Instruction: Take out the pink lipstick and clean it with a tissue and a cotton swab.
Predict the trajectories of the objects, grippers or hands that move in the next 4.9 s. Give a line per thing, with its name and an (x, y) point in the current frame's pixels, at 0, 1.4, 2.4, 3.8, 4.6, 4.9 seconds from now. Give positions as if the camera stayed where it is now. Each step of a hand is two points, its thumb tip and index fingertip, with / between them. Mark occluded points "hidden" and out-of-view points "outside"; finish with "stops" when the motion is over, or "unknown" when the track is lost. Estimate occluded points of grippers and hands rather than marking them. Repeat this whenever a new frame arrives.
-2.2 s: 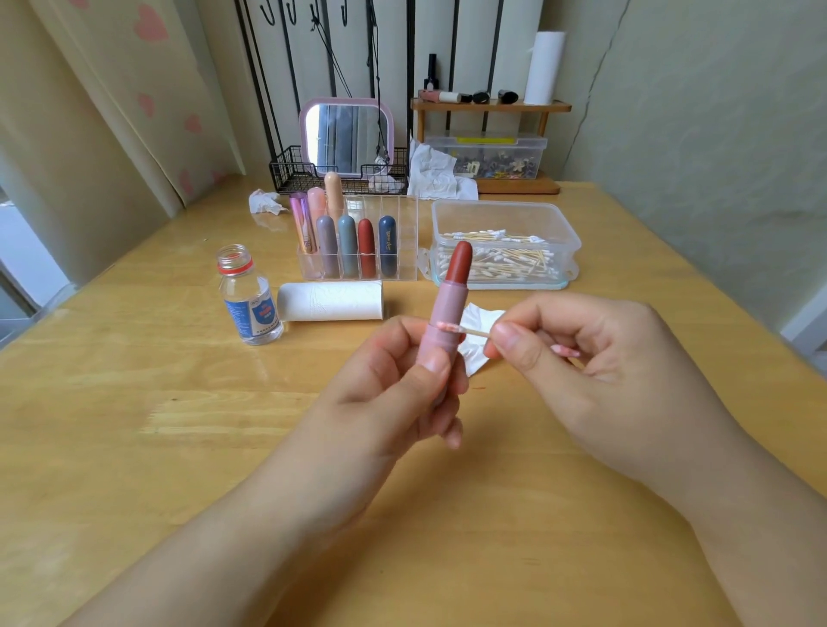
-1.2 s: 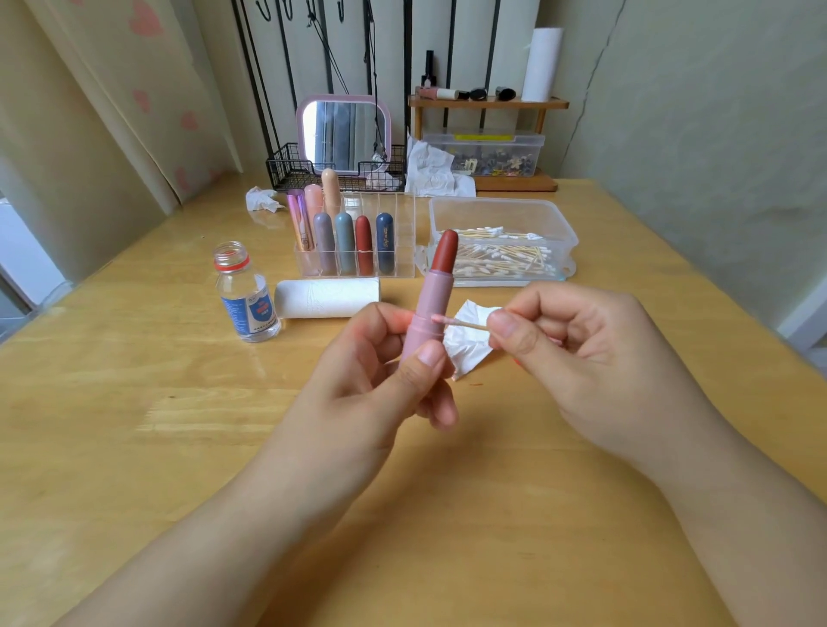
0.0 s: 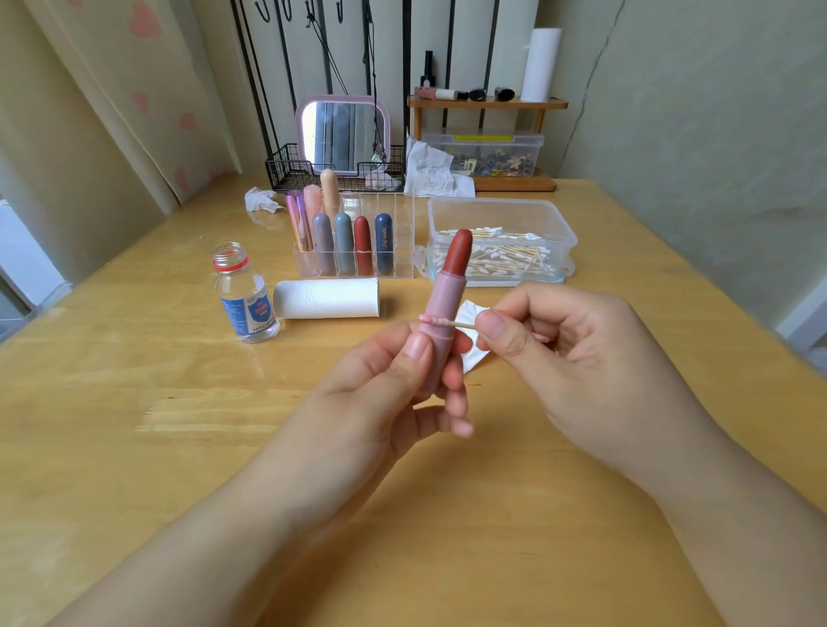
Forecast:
pink-stained cotton swab: (470, 327) (477, 330) (490, 324) (470, 331) (472, 339) (482, 331)
left hand: (434, 344)/(484, 358) (453, 361)/(460, 348) (431, 344)/(467, 350) (441, 352)/(462, 358) (446, 359)/(438, 350) (436, 349)/(436, 345)
right hand: (474, 319)/(479, 357) (488, 323)/(484, 357) (491, 315)/(497, 348) (474, 329)/(483, 367) (479, 327)/(473, 371) (489, 317)/(486, 353)

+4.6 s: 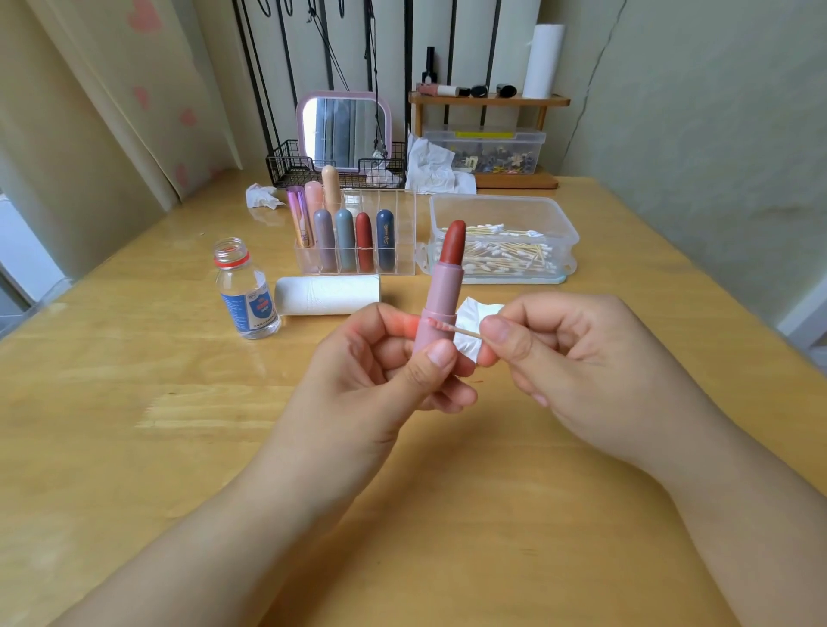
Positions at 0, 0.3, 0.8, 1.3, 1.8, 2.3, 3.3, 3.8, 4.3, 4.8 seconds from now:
pink-stained cotton swab: (476, 335) (486, 327) (499, 322) (495, 317) (472, 330) (482, 327) (496, 322) (496, 324) (477, 330) (488, 327)
left hand: (449, 356)/(441, 346) (439, 345)/(440, 342) (463, 340)/(455, 338) (433, 334)/(486, 338) (456, 356)/(470, 336) (443, 347)/(484, 353) (452, 368)/(461, 337) (448, 356)/(470, 347) (450, 360)/(459, 340) (437, 338)/(482, 348)
right hand: (483, 323)/(477, 367) (493, 313)/(489, 350) (496, 302)/(507, 336) (500, 304)/(498, 329) (477, 313)/(486, 347) (479, 308)/(499, 341) (498, 305)/(501, 328) (494, 303)/(508, 340) (478, 309)/(488, 345) (477, 300)/(496, 339)

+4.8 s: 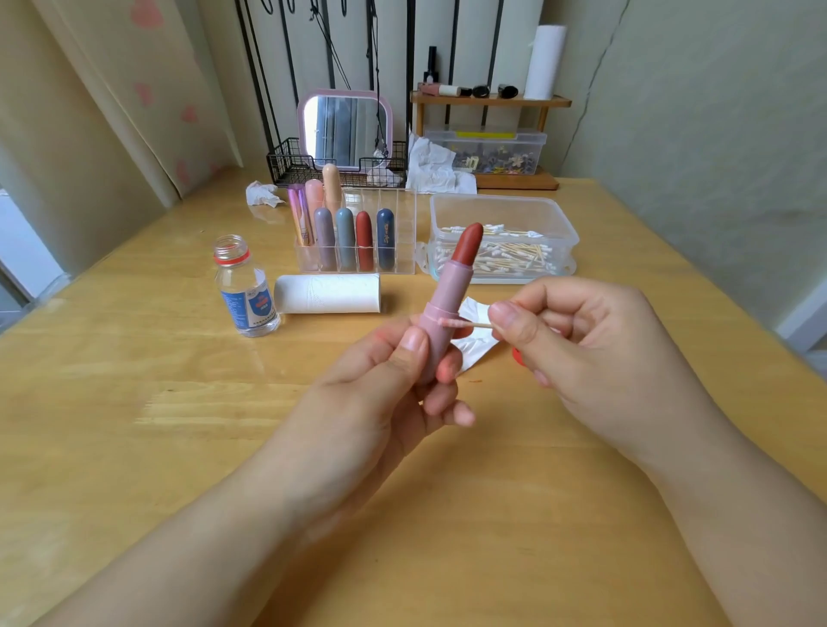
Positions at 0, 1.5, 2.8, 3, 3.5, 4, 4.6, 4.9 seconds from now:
left hand: (436, 337)/(481, 347) (430, 339)/(475, 339) (435, 338)/(483, 344) (435, 337)/(486, 341) (440, 341)/(458, 345) (429, 329)/(480, 344) (427, 326)/(480, 343) (434, 324)/(489, 350)
right hand: (477, 299)/(495, 339) (489, 303)/(502, 339) (496, 297)/(505, 348) (490, 299)/(501, 348) (492, 297)/(502, 350) (497, 293)/(507, 343) stops

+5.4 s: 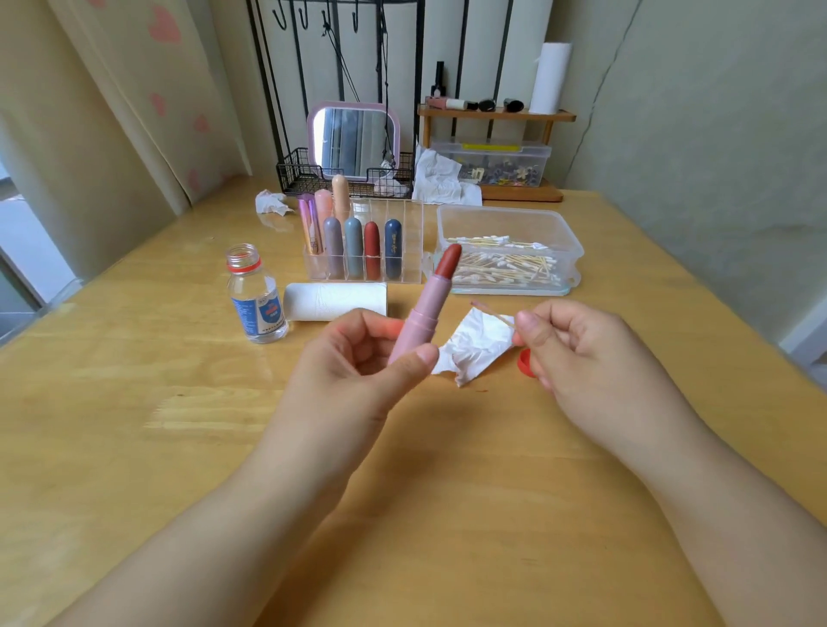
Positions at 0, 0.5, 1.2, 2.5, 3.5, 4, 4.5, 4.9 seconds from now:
pink lipstick tube: (421, 321) (353, 323) (351, 335) (352, 325) stops
pink lipstick cap: hidden (383, 382) (383, 382) (412, 366) (438, 381) (436, 374) (431, 374) (427, 375)
pink-stained cotton swab: (510, 324) (486, 348) (473, 355) (481, 367) (472, 370) (482, 371) (474, 366) (467, 369)
left hand: (442, 361)/(414, 342) (367, 338)/(364, 333) (368, 355)/(354, 348) (418, 369)/(425, 360) (439, 381)/(462, 368) (438, 380)/(462, 365) (451, 390)/(442, 371) (445, 375)/(456, 368)
right hand: (514, 307)/(510, 347) (493, 343)/(497, 371) (478, 350)/(484, 381) (481, 361)/(475, 374) (486, 361)/(483, 377) (490, 366)/(491, 386) (482, 365)/(472, 381) (483, 360)/(480, 377)

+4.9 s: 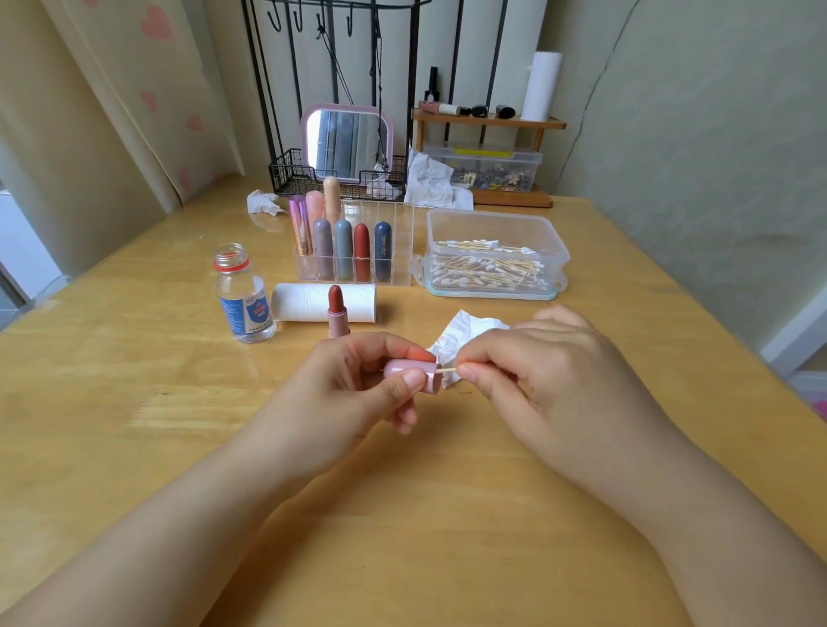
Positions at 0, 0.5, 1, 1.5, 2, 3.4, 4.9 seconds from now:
pink lipstick tube: (339, 324) (339, 324) (339, 324) (339, 324) (321, 330) (365, 341) (410, 311)
pink lipstick cap: (411, 375) (405, 363) (371, 339) (262, 275) (255, 278) (321, 333) (342, 303)
pink-stained cotton swab: (450, 370) (458, 361) (469, 344) (415, 401) stops
left hand: (428, 375)/(440, 369) (433, 366)/(432, 353) (402, 324)/(393, 338) (264, 254)/(278, 250) (260, 258)/(268, 255) (398, 338)/(391, 345) (354, 309)/(377, 302)
right hand: (465, 361)/(463, 378) (472, 354)/(472, 374) (476, 345)/(476, 367) (415, 394)/(412, 399) (324, 359)/(336, 322) (349, 386)/(401, 375) (409, 339)/(410, 312)

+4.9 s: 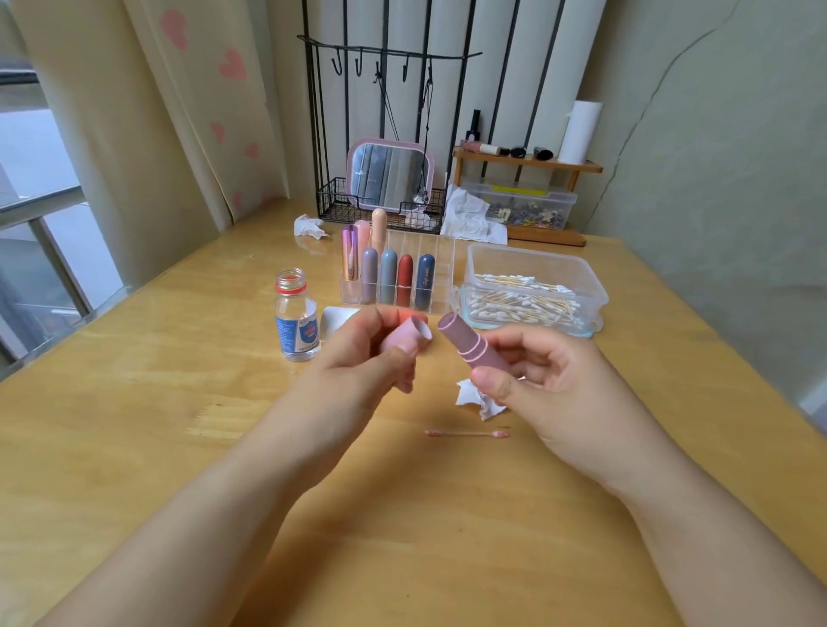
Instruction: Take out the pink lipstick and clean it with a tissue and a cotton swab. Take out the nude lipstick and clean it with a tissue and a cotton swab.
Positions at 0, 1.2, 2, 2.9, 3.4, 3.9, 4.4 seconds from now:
pink lipstick tube: (477, 350) (472, 354) (443, 271) (437, 287) stops
pink lipstick cap: (407, 336) (476, 324) (448, 250) (439, 266) stops
nude lipstick: (379, 230) (379, 230) (379, 230) (379, 230) (379, 230) (377, 231) (425, 197)
left hand: (414, 342)/(435, 336) (405, 359)/(409, 338) (413, 292)/(409, 281) (393, 302)/(389, 301) (405, 304)/(397, 307) (394, 300)/(390, 303) (414, 251)/(397, 242)
right hand: (463, 374)/(466, 347) (476, 340)/(461, 330) (450, 269)/(440, 251) (379, 221)/(372, 203) (398, 195)/(390, 173) (379, 223)/(376, 219) (427, 191)/(419, 178)

